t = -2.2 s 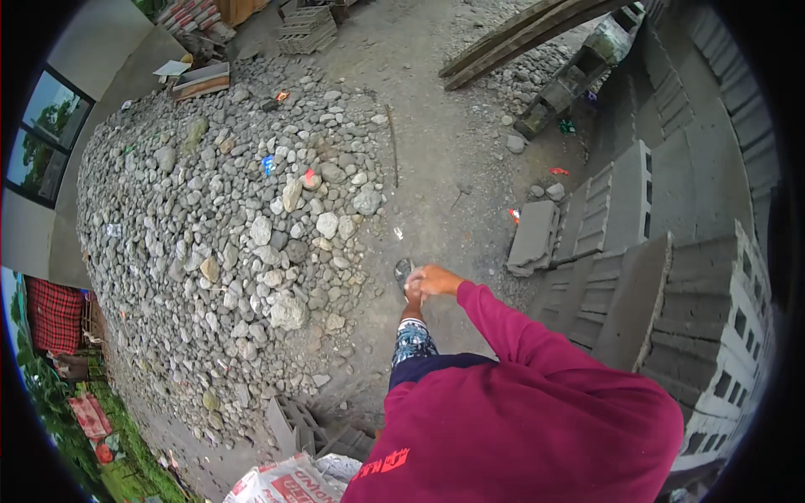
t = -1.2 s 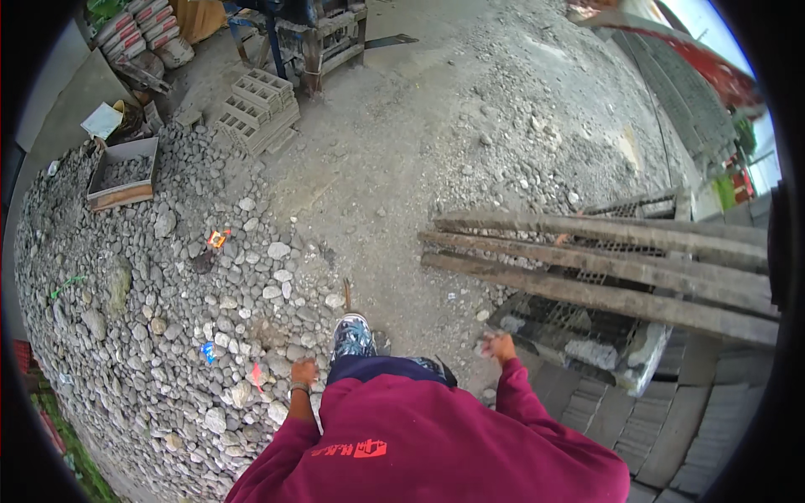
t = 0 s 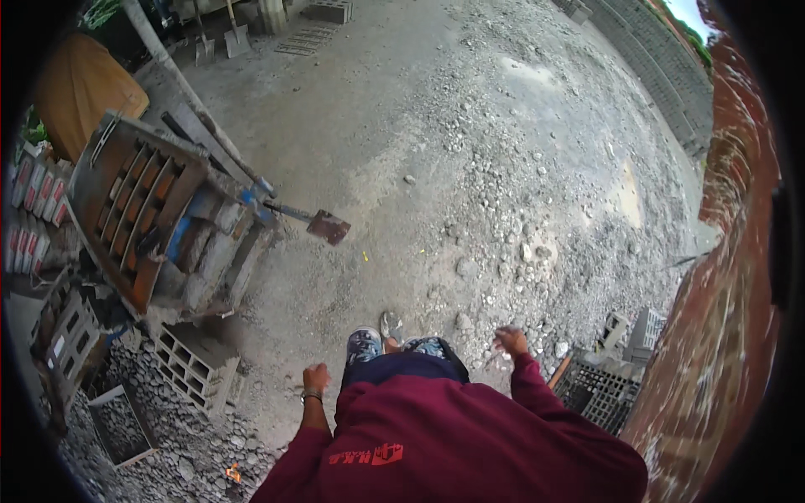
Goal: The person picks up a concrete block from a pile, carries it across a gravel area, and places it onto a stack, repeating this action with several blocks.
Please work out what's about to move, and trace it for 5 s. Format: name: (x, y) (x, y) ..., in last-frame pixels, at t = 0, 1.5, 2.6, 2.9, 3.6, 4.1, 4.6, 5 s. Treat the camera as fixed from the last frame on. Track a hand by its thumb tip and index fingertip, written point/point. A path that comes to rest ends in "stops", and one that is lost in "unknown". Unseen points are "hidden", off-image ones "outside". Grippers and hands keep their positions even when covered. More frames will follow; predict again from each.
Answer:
left hand: (320, 368)/(326, 373) (293, 61)/(294, 67) outside outside outside (308, 6)/(298, 10) (303, 10)/(298, 10) outside
right hand: (497, 328)/(495, 329) (397, 12)/(398, 17) outside outside (328, 19)/(331, 21) (331, 8)/(340, 15) (334, 14)/(336, 15) outside

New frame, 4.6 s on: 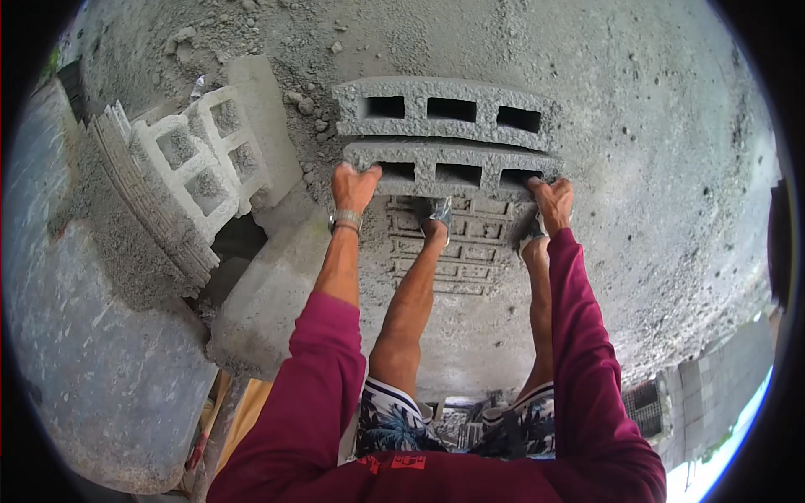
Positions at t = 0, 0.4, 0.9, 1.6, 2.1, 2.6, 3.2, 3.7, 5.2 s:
gray three-hole concrete block: (454, 172) (475, 231) (498, 157) (492, 187) (528, 408) (593, 485) (609, 496) (634, 476) (655, 454)
left hand: (375, 169)/(357, 183) (364, 223)/(349, 239) (371, 157)/(347, 182) (362, 199)/(345, 215) (402, 485)/(386, 466) outside outside outside/(493, 502) outside/(528, 485)
right hand: (534, 181)/(547, 197) (577, 245)/(585, 245) (613, 179)/(627, 200) (612, 129)/(580, 136) (675, 195)/(636, 235) unknown

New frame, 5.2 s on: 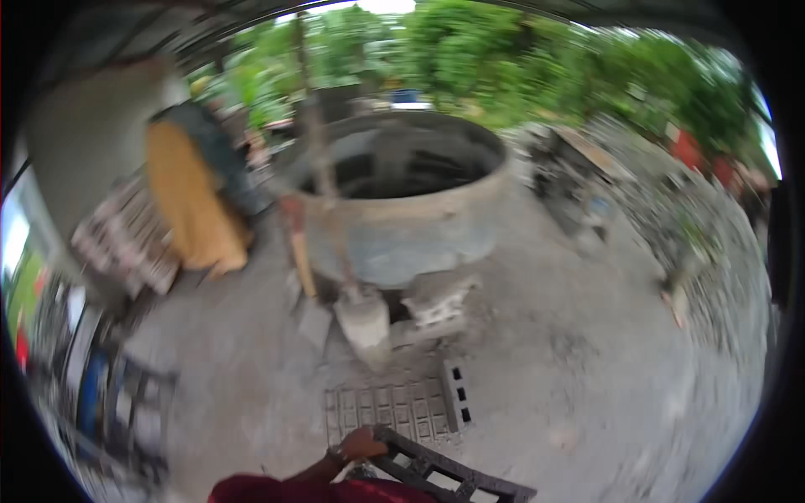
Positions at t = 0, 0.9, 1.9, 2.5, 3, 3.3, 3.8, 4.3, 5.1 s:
gray three-hole concrete block: (447, 474) (391, 442) (331, 451) (200, 415) (142, 373) (110, 352) (88, 338) (96, 360) hidden
left hand: (382, 451)/(368, 448) (362, 447)/(349, 447) (279, 447)/(276, 450) (164, 434)/(167, 443) (118, 398)/(122, 409) (85, 364)/(85, 373) (64, 344)/(64, 350) (76, 381)/(78, 391) unknown
right hand: (538, 460)/(519, 463) (466, 373)/(452, 387) (367, 388)/(357, 402) (240, 374)/(239, 387) (158, 336)/(159, 347) (134, 329)/(134, 339) (118, 323)/(118, 332) (106, 338)/(108, 346) (89, 464)/(94, 469)

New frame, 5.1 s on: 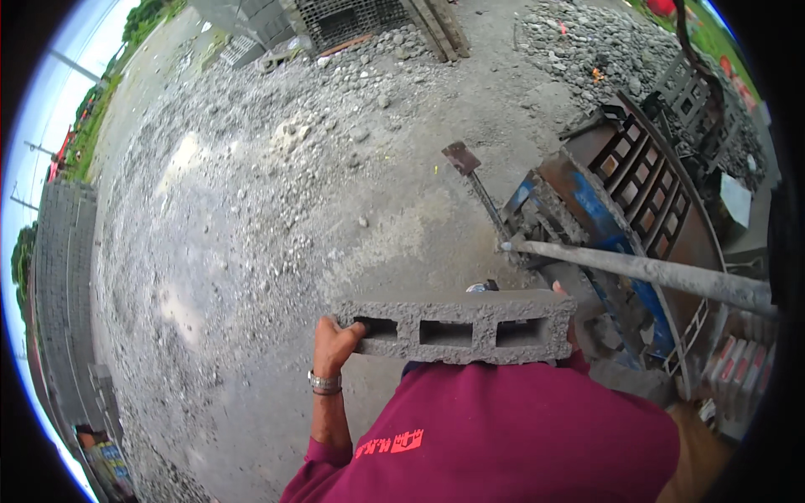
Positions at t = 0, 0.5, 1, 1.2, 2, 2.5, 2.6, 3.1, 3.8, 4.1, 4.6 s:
gray three-hole concrete block: (449, 329) (380, 141) (409, 39) (438, 14) outside outside outside outside outside outside outside
left hand: (360, 326)/(348, 340) (308, 152)/(300, 161) (361, 28)/(356, 34) outside/(397, 3) outside outside outside outside outside outside outside
right hand: (557, 284)/(541, 291) (473, 111)/(460, 118) (489, 51)/(478, 58) (510, 36)/(501, 41) outside outside outside outside outside outside outside

